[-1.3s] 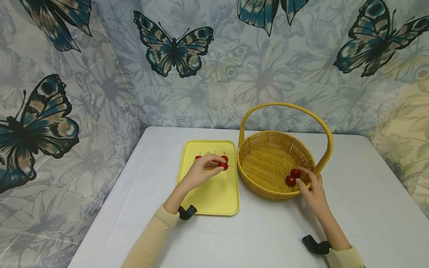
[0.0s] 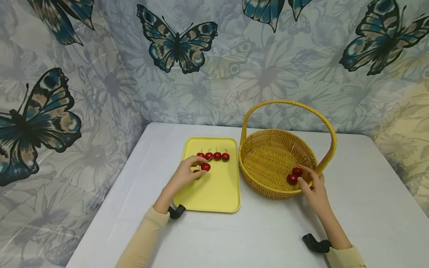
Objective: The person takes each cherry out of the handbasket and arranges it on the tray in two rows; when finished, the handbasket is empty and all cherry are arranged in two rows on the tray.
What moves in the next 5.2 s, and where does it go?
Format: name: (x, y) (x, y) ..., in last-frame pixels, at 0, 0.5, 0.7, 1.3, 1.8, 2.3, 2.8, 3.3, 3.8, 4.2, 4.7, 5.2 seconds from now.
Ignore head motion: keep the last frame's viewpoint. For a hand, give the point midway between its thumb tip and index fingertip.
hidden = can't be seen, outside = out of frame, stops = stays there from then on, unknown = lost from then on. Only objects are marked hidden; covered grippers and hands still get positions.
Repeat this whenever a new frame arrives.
left hand: (212, 167) (211, 168) (211, 168) (212, 169) (212, 171) (212, 171) (212, 172) (212, 172) (212, 170) (215, 168) (226, 164) (246, 161)

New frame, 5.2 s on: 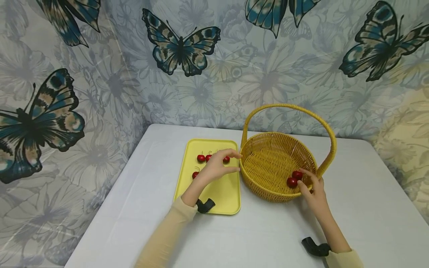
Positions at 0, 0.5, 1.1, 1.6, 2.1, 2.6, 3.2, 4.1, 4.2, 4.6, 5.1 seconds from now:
left hand: (247, 163) (276, 162) (305, 162) (312, 165) (312, 168) (304, 172) (307, 176) (308, 174) (308, 174) (306, 171) (305, 168)

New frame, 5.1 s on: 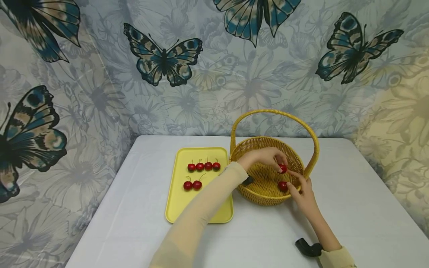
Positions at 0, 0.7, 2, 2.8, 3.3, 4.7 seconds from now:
red cherry: (282, 168) (279, 168) (255, 165) (226, 168) (216, 176) (206, 184)
left hand: (291, 169) (287, 170) (263, 167) (233, 170) (222, 178) (213, 185)

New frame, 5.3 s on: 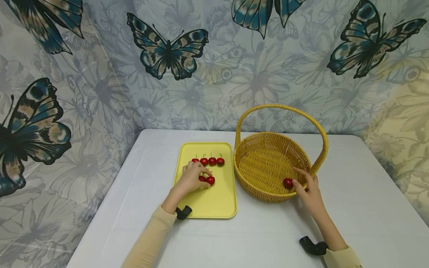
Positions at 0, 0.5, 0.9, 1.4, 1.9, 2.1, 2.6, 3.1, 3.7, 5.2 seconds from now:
left hand: (217, 182) (218, 181) (221, 178) (235, 173) (255, 169) (263, 168) (284, 169) (292, 170) (297, 173) (299, 181)

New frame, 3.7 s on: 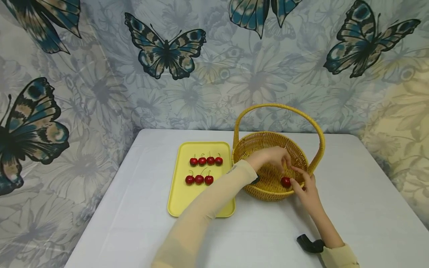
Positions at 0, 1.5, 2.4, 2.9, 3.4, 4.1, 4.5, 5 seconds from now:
red cherry: (286, 182) (288, 178) (284, 168) (283, 165) (281, 168) (267, 171) (254, 170) (239, 173)
left hand: (294, 172) (296, 180) (291, 170) (290, 168) (288, 171) (275, 173) (263, 173) (248, 176)

